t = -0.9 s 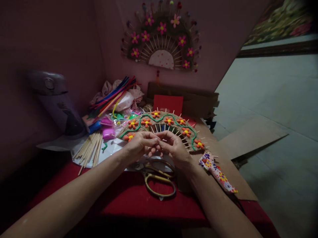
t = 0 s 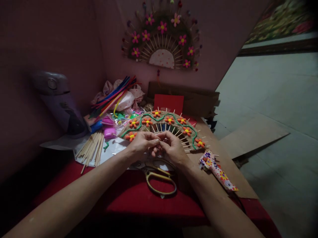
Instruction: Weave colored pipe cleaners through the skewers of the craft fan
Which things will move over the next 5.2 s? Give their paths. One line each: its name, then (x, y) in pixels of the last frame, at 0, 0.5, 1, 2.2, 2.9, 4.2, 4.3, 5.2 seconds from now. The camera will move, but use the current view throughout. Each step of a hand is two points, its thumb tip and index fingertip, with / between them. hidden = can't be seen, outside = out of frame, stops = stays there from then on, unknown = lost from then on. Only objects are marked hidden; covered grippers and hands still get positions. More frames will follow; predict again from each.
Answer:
left hand: (162, 141)/(160, 143) (158, 138)/(159, 137) (158, 139)/(160, 136) (159, 139)/(156, 135) (161, 136)/(156, 135) (160, 133)/(160, 142) (160, 134)/(161, 140) (161, 135)/(157, 141)
right hand: (156, 141)/(157, 138) (157, 138)/(157, 134) stops

